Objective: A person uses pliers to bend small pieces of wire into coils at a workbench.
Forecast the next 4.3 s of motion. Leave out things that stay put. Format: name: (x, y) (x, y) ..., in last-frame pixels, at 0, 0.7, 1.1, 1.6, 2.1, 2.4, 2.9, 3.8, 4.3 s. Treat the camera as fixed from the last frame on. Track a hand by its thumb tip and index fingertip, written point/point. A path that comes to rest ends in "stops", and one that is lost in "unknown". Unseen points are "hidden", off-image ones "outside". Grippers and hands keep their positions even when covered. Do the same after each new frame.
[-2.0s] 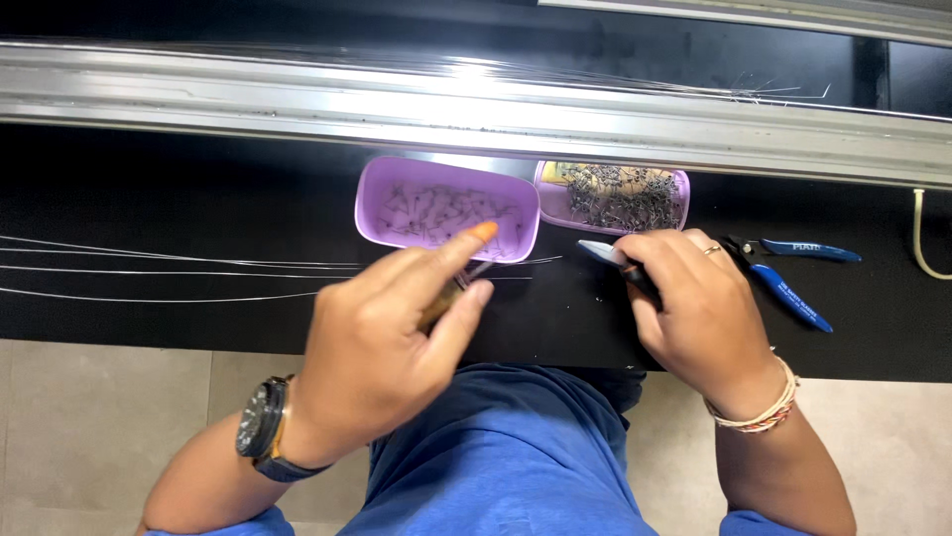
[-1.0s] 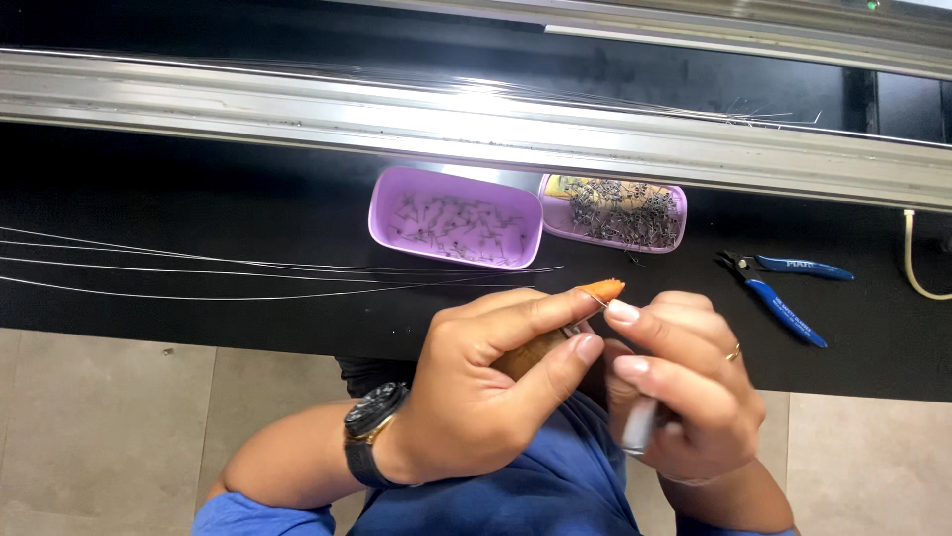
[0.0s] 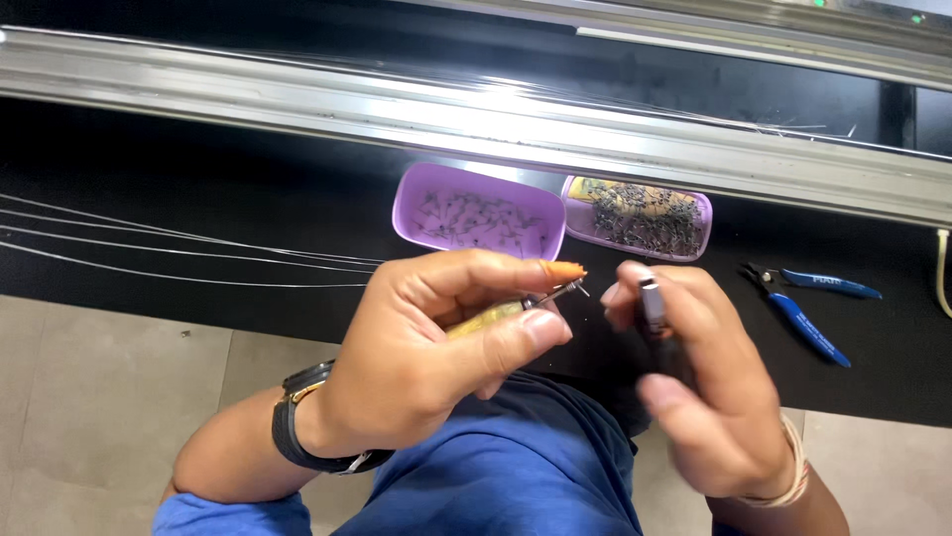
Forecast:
wooden-handled coiling tool: (494, 319) (481, 328) (476, 344) (484, 364) (506, 321) (512, 328) (479, 349) (471, 346) (433, 346)
black-handled flat-nose pliers: (657, 325) (613, 339) (649, 368) (643, 388) (611, 352) (605, 358) (632, 388) (614, 395) (655, 402)
small wire coil: (577, 286) (572, 295) (569, 319) (586, 343) (563, 288) (572, 296) (578, 325) (577, 349) (505, 342)
left hand: (558, 329)/(570, 280) (546, 337)/(561, 289) (541, 362)/(551, 316) (549, 386)/(560, 345) (540, 333)/(547, 316) (532, 370)/(555, 324) (543, 367)/(564, 322) (555, 354)/(558, 345) (513, 357)/(491, 333)
right hand: (651, 379)/(632, 278) (612, 366)/(622, 302) (656, 420)/(642, 313) (654, 437)/(628, 343) (602, 389)/(624, 319) (590, 378)/(614, 319) (663, 435)/(606, 341) (636, 436)/(601, 352) (665, 438)/(657, 368)

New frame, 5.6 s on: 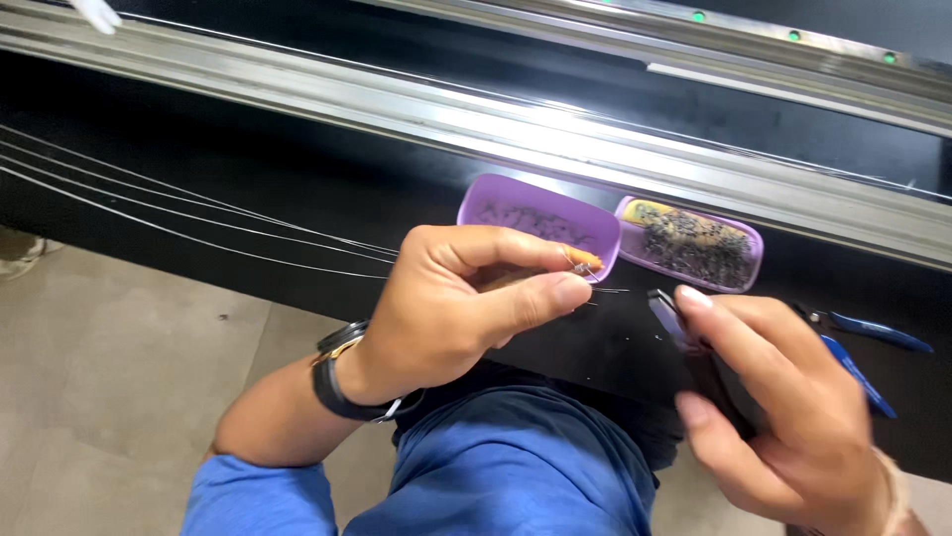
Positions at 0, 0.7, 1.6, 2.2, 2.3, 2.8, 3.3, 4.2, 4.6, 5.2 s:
wooden-handled coiling tool: (513, 278) (530, 300) (630, 321) (631, 318) (629, 319) (626, 320) (494, 263) (699, 370) (656, 350) (584, 317)
black-handled flat-nose pliers: (695, 351) (683, 350) (837, 399) (750, 372) (747, 372) (736, 363) (866, 332) (818, 359) (797, 368) (701, 354)
blue-handled wire cutters: (848, 339) (848, 339) (780, 376) (705, 332) (703, 332) (698, 328) (837, 337) (868, 326) stops
small wire coil: (582, 270) (614, 284) (678, 274) (673, 269) (673, 270) (672, 269) hidden hidden hidden hidden
small wire coil: hidden hidden hidden hidden hidden hidden hidden (714, 361) (712, 373) (679, 299)
left hand: (578, 294)/(586, 263) (601, 314)/(612, 283) (677, 327)/(671, 276) (672, 321)/(665, 271) (671, 321)/(660, 276) (670, 321)/(661, 274) (528, 246)/(539, 193) (679, 379)/(708, 349) (682, 381)/(712, 364) (647, 336)/(660, 294)
right hand: (692, 392)/(695, 301) (668, 409)/(682, 304) (786, 408)/(806, 373) (706, 363)/(734, 327) (705, 363)/(734, 331) (696, 358)/(723, 326) (830, 327)/(869, 335) (730, 376)/(769, 354) (722, 380)/(749, 359) (679, 394)/(724, 331)

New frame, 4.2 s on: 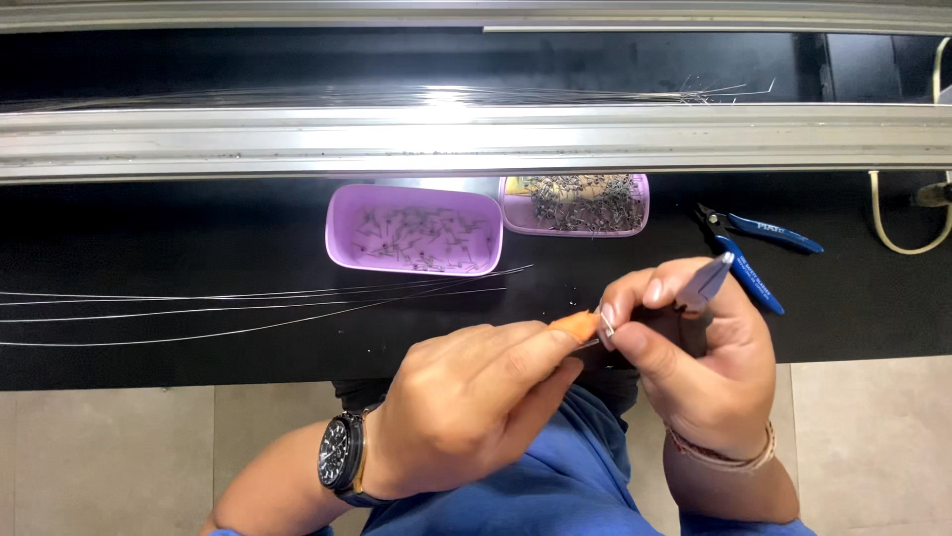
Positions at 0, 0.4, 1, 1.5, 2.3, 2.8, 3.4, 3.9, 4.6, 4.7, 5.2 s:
wooden-handled coiling tool: (583, 347) (531, 343) (441, 335) (442, 355) (445, 364) (465, 341) (435, 364) (441, 347) (368, 395) (368, 397) (363, 404)
black-handled flat-nose pliers: (696, 298) (680, 312) (589, 325) (607, 363) (624, 359) (582, 348) (603, 375) (588, 366) (623, 392) (605, 410) (540, 431)
small wire coil: (607, 325) (601, 343) (529, 290) (548, 311) (548, 317) (541, 294) (538, 323) (541, 311) (439, 392) (418, 438) (424, 491)
left hand: (569, 359)/(583, 325) (569, 363)/(590, 340) (506, 338)/(512, 289) (512, 366)/(522, 313) (526, 362)/(527, 314) (471, 400)/(522, 335) (503, 375)/(517, 325) (518, 345)/(519, 317) (459, 407)/(430, 386) (438, 452)/(419, 419) (402, 521)/(410, 475)
right hand: (624, 336)/(654, 303) (617, 342)/(637, 314) (582, 367)/(600, 299) (647, 411)/(601, 324) (628, 440)/(617, 304) (574, 383)/(591, 316) (617, 449)/(581, 317) (594, 404)/(574, 317) (632, 416)/(616, 377) (615, 441)/(582, 405) (518, 422)/(483, 449)

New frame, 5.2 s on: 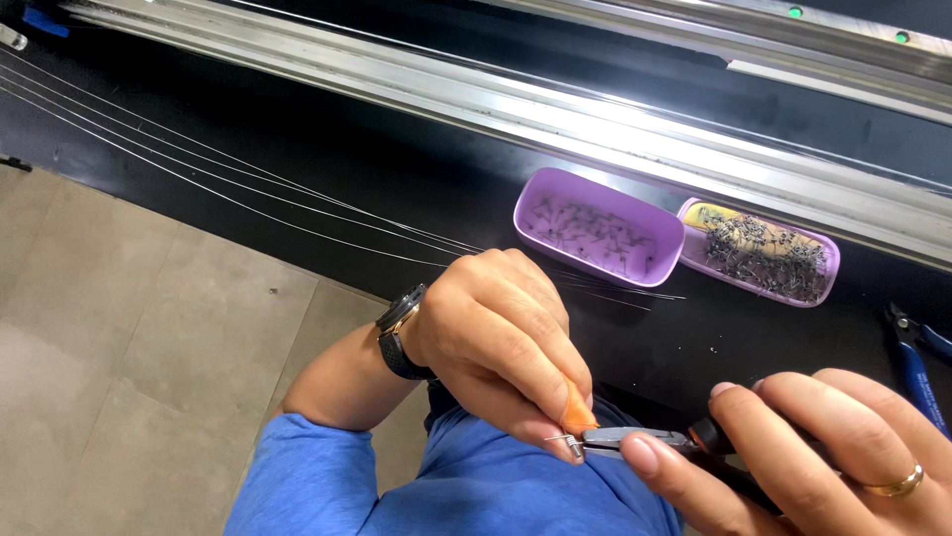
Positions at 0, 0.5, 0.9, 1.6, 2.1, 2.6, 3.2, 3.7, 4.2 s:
wooden-handled coiling tool: (551, 347) (546, 352) (586, 292) (606, 273) (687, 327) (693, 337) (692, 342) (581, 272) (700, 355)
black-handled flat-nose pliers: (692, 441) (711, 420) (727, 357) (951, 353) outside (829, 396) (813, 400) outside (872, 452)
blue-handled wire cutters: (919, 354) (919, 354) (919, 354) (929, 366) (906, 419) (803, 360) (799, 363) (925, 347) (834, 408)
small wire coil: (573, 444) (603, 391) (675, 282) (694, 248) (756, 277) (754, 290) (755, 295) (637, 222) (760, 311)
left hand: (566, 455)/(582, 420) (600, 421)/(587, 372) (655, 311)/(669, 280) (674, 284)/(687, 251) (745, 334)/(751, 276) (748, 346)/(747, 287) (748, 351)/(743, 292) (632, 264)/(638, 218) (750, 367)/(752, 310)
right hand: (663, 426)/(632, 433) (733, 491)/(704, 409) (716, 401)/(727, 306) (874, 367)/outside (905, 458)/(936, 429) (782, 393)/(808, 353) (767, 395)/(803, 354) (916, 360)/outside (824, 448)/(852, 409)

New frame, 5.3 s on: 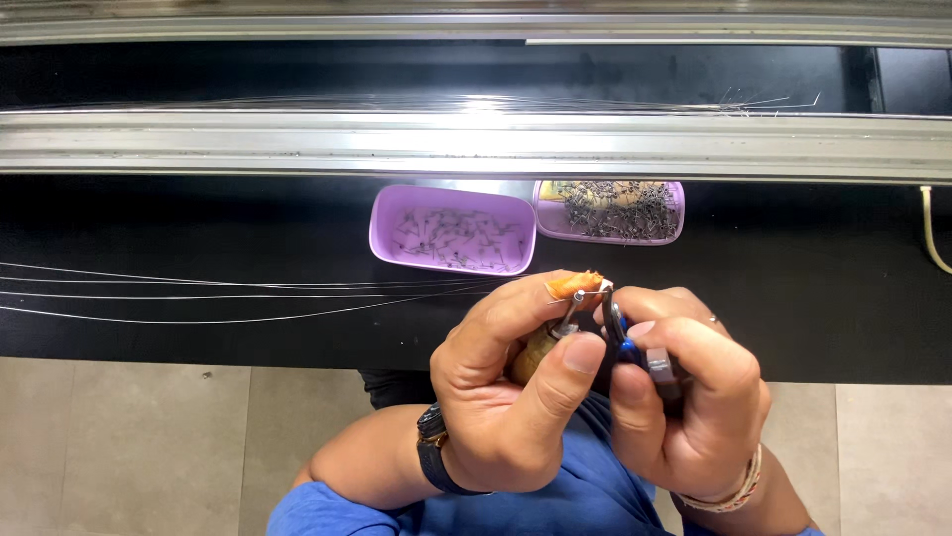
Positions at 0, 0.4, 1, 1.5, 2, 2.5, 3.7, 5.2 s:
wooden-handled coiling tool: (538, 350) (463, 300) (400, 302) (391, 320) (402, 320) (400, 326) (407, 327) (411, 330)
black-handled flat-nose pliers: (662, 375) (748, 274) (642, 218) (634, 202) (632, 205) (645, 262) (623, 205) (694, 258)
blue-handled wire cutters: (625, 335) (720, 261) (775, 253) stops
left hand: (584, 351)/(574, 296) (507, 281)/(500, 230) (433, 275)/(426, 239) (417, 303)/(411, 271) (426, 302)/(421, 271) (430, 304)/(418, 279) (433, 310)/(424, 286) (432, 310)/(426, 289)
right hand: (626, 376)/(652, 333) (717, 284)/(758, 253) (641, 236)/(654, 203) (654, 240)/(643, 183) (649, 238)/(633, 185) (657, 278)/(634, 248) (639, 233)/(621, 185) (699, 268)/(683, 251)

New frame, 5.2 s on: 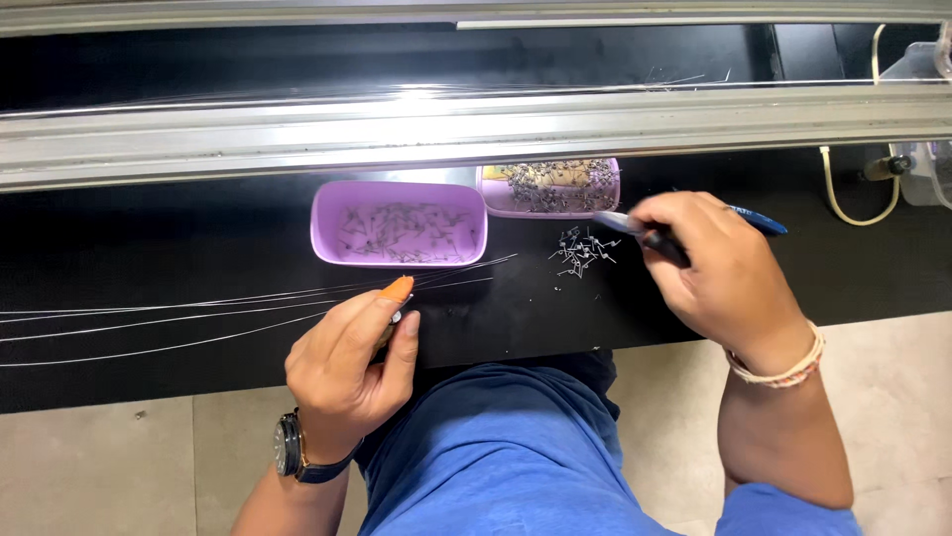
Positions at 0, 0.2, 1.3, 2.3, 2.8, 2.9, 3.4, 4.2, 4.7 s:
wooden-handled coiling tool: (387, 335) (388, 334) (521, 363) (479, 323) (472, 339) (469, 341) (483, 354) (460, 362) (446, 352)
black-handled flat-nose pliers: (649, 232) (639, 252) (698, 302) (645, 300) (597, 335) (597, 336) (628, 353) (596, 365) (598, 362)
small wire coil: hidden hidden (627, 316) (561, 281) (557, 298) (558, 298) (533, 309) (556, 321) (554, 334)
left hand: (406, 311)/(398, 291) (410, 310)/(401, 290) (583, 379)/(590, 308) (543, 324)/(557, 277) (537, 348)/(546, 294) (538, 350)/(547, 293) (522, 328)/(529, 291) (530, 377)/(540, 318) (533, 347)/(534, 332)
right hand: (654, 241)/(639, 227) (644, 265)/(634, 246) (644, 314)/(669, 294) (665, 360)/(617, 252) (605, 379)/(602, 291) (606, 379)/(601, 292) (632, 406)/(625, 308) (607, 405)/(587, 319) (621, 399)/(581, 326)

